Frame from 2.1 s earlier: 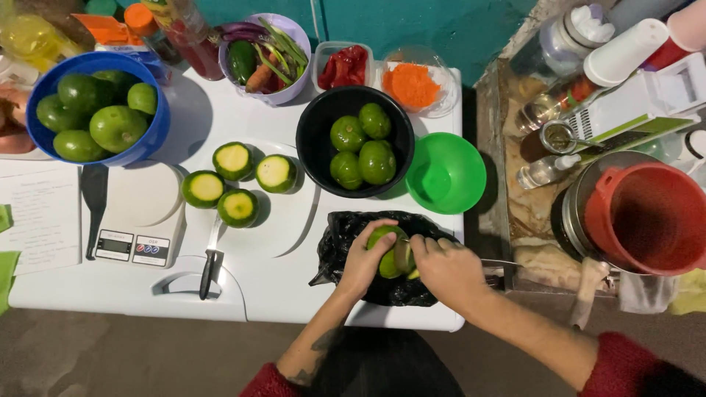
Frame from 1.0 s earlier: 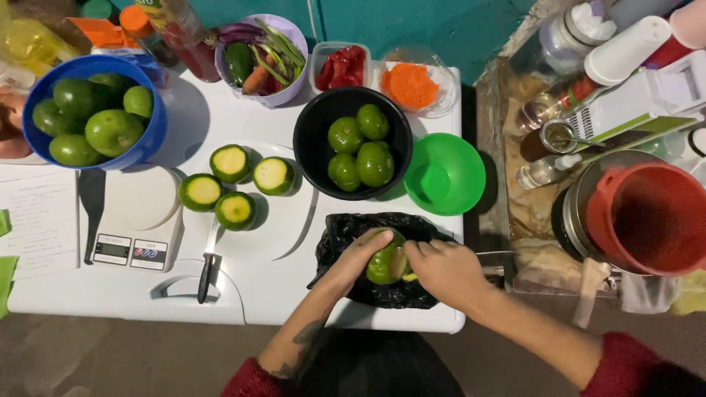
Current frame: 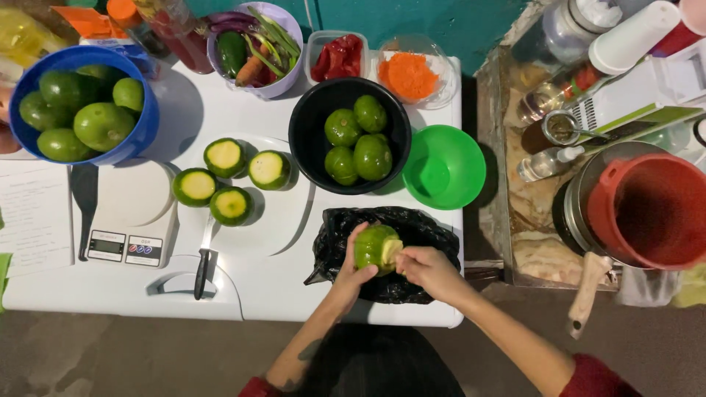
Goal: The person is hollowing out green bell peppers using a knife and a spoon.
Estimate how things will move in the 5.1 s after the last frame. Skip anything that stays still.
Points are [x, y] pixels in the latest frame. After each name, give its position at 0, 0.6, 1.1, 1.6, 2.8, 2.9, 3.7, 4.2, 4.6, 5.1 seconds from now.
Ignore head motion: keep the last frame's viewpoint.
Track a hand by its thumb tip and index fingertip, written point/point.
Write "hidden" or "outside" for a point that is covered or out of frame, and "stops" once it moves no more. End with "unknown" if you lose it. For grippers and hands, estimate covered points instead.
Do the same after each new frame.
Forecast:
round green squash with cut top: [377, 249] [354, 248] [369, 256] [372, 260] stops
metal spoon: [443, 266] [453, 264] [431, 245] [437, 254] [433, 262] [439, 262] [441, 261] [442, 263] stops
left hand: [374, 269]/[366, 227] [332, 240]/[356, 235] [355, 233]/[377, 238] [366, 245]/[375, 234] [376, 268]/[375, 231] [374, 264]/[375, 230] [365, 241]/[383, 230] [378, 248]/[384, 227] [382, 248]/[384, 230] [380, 256]/[380, 234]
right hand: [399, 262]/[402, 276] [424, 258]/[425, 254] [399, 254]/[390, 235] [401, 261]/[394, 245] [396, 259]/[398, 263] [401, 263]/[399, 254] [404, 259]/[402, 251] [410, 263]/[405, 247] [407, 260]/[407, 253] [402, 267]/[401, 263]

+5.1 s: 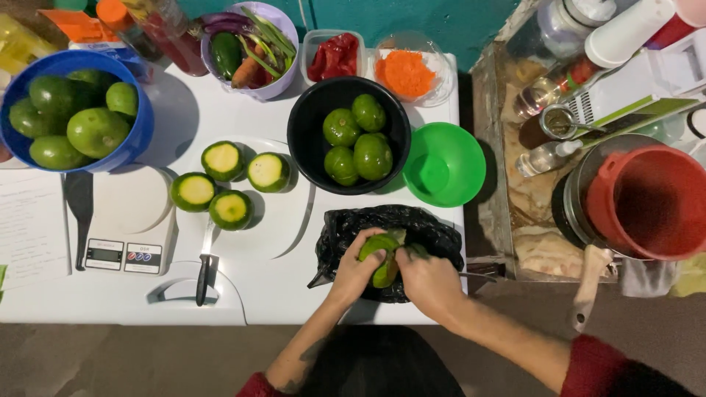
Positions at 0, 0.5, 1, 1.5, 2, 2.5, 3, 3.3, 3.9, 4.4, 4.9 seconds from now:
round green squash with cut top: [381, 259] [380, 258] [375, 260] [376, 258] [380, 257] [373, 256] [363, 261] [356, 260] [359, 266] [365, 265] [369, 267]
metal spoon: [446, 269] [426, 278] [416, 307] [434, 273] [423, 290] [414, 304] [405, 309] [415, 301] [414, 260] [419, 263] [434, 273]
left hand: [383, 258]/[383, 236] [387, 275]/[384, 238] [381, 277]/[379, 238] [381, 239]/[384, 235] [380, 254]/[379, 232] [370, 250]/[366, 231] [370, 251]/[361, 238] [344, 243]/[348, 235] [346, 240]/[364, 245] [359, 236]/[371, 238] [367, 244]/[373, 237]
right hand: [405, 269]/[405, 265] [397, 272]/[399, 279] [392, 278]/[394, 288] [399, 273]/[399, 273] [393, 275]/[398, 285] [389, 271]/[393, 282] [388, 277]/[392, 283] [396, 276]/[399, 287] [385, 271]/[380, 260] [390, 269]/[386, 257] [392, 274]/[391, 267]

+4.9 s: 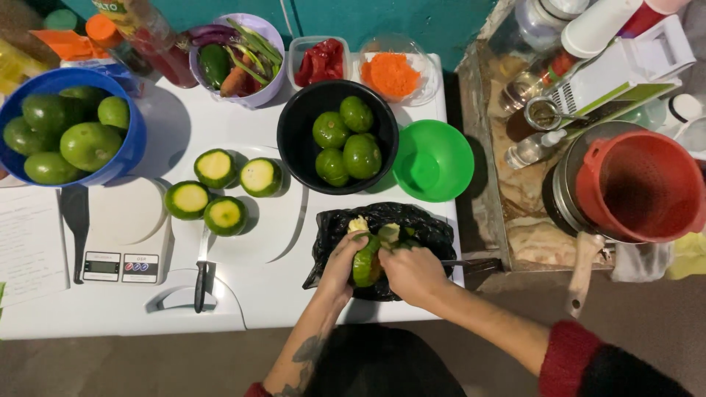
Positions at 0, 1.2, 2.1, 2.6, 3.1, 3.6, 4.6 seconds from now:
round green squash with cut top: [366, 261] [361, 256] [364, 249] [362, 247] [361, 242] [366, 242] [341, 243]
metal spoon: [430, 262] [403, 282] [416, 259] [415, 259] [409, 268] [416, 268] [410, 251]
left hand: [363, 238]/[369, 231] [358, 245]/[363, 230] [360, 236]/[365, 223] [362, 244]/[363, 224] [361, 246]/[367, 222] [370, 238]/[371, 220] [319, 222]/[345, 224]
right hand: [389, 266]/[388, 259] [372, 272]/[379, 286] [390, 258]/[390, 250] [387, 255]/[386, 258] [373, 258]/[374, 266] [381, 257]/[385, 260] [391, 254]/[391, 249]

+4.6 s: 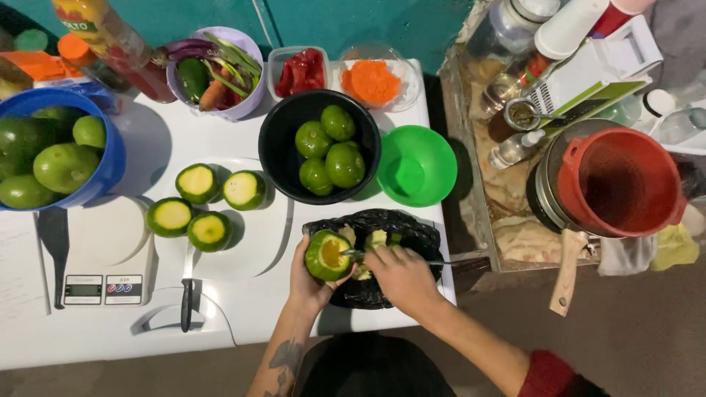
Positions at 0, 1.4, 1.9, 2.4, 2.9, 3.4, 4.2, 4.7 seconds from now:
round green squash with cut top: [329, 255] [353, 260] [354, 258] [344, 262] [348, 270] [331, 259] [346, 256] [351, 256]
metal spoon: [397, 259] [414, 262] [398, 289] [392, 313] [387, 318] [395, 284] [395, 272] [406, 257]
left hand: [305, 234]/[332, 235] [353, 247]/[359, 233] [356, 258]/[361, 235] [343, 268]/[350, 237] [346, 276]/[355, 247] [323, 253]/[325, 232] [345, 245]/[346, 229] [356, 254]/[350, 233]
right hand: [378, 263]/[378, 258] [377, 270]/[381, 271] [367, 278]/[374, 292] [366, 274]/[371, 289] [362, 281]/[370, 293] [375, 275]/[378, 289] [374, 271]/[374, 267] [374, 266]/[378, 271]

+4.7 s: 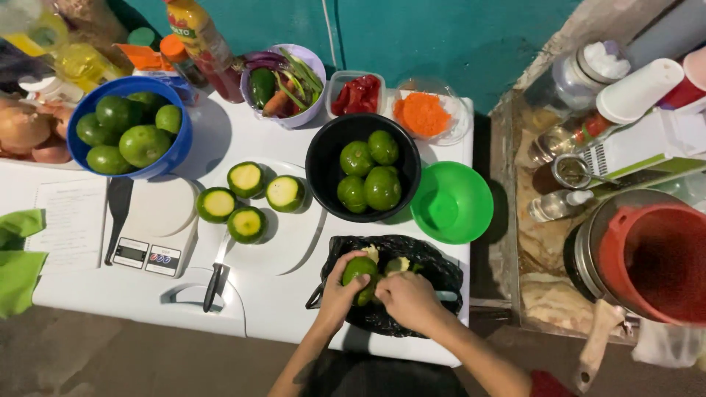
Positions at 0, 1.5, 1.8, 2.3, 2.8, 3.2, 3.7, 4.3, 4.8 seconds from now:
metal spoon: [415, 291] [416, 298] [421, 293] [424, 290] [423, 291] [424, 287] [419, 277] [425, 275] [422, 272]
left hand: [366, 277]/[365, 255] [358, 268]/[367, 249] [357, 265]/[368, 246] [369, 267]/[368, 253] [376, 266]/[366, 251] [370, 262]/[371, 253] [365, 260]/[374, 243] [361, 255]/[376, 240] [360, 253]/[374, 241]
right hand: [381, 292]/[384, 298] [385, 296]/[393, 305] [383, 300]/[387, 302] [402, 294]/[401, 288] [400, 291]/[400, 289] [397, 283]/[397, 278] [388, 277]/[393, 283] [399, 289]/[394, 283] [404, 288]/[401, 280]

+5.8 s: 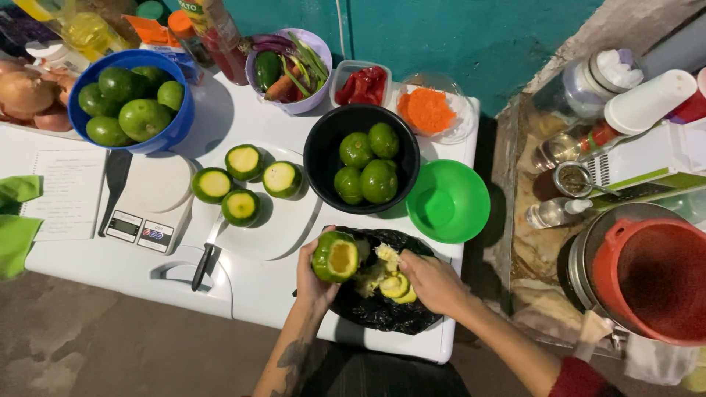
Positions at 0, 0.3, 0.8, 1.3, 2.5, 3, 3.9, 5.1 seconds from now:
round green squash with cut top: [335, 257] [331, 265] [328, 267] [340, 265] [359, 268] [329, 260] [323, 274] [329, 264]
metal spoon: [425, 268] [435, 251] [435, 253] [421, 252] [406, 238] [427, 252] [401, 275] hidden
left hand: [317, 241]/[337, 228] [305, 249]/[338, 239] [305, 253]/[341, 243] [314, 247]/[344, 239] [344, 240]/[371, 253] [328, 245]/[331, 236] [296, 257]/[329, 253] [304, 261]/[325, 252]
right hand: [401, 265]/[408, 272] [407, 258]/[413, 263] [388, 267]/[416, 260] [386, 255]/[396, 257] [376, 270]/[385, 267] [392, 272]/[394, 266] [388, 284]/[400, 285] [378, 277]/[388, 255]

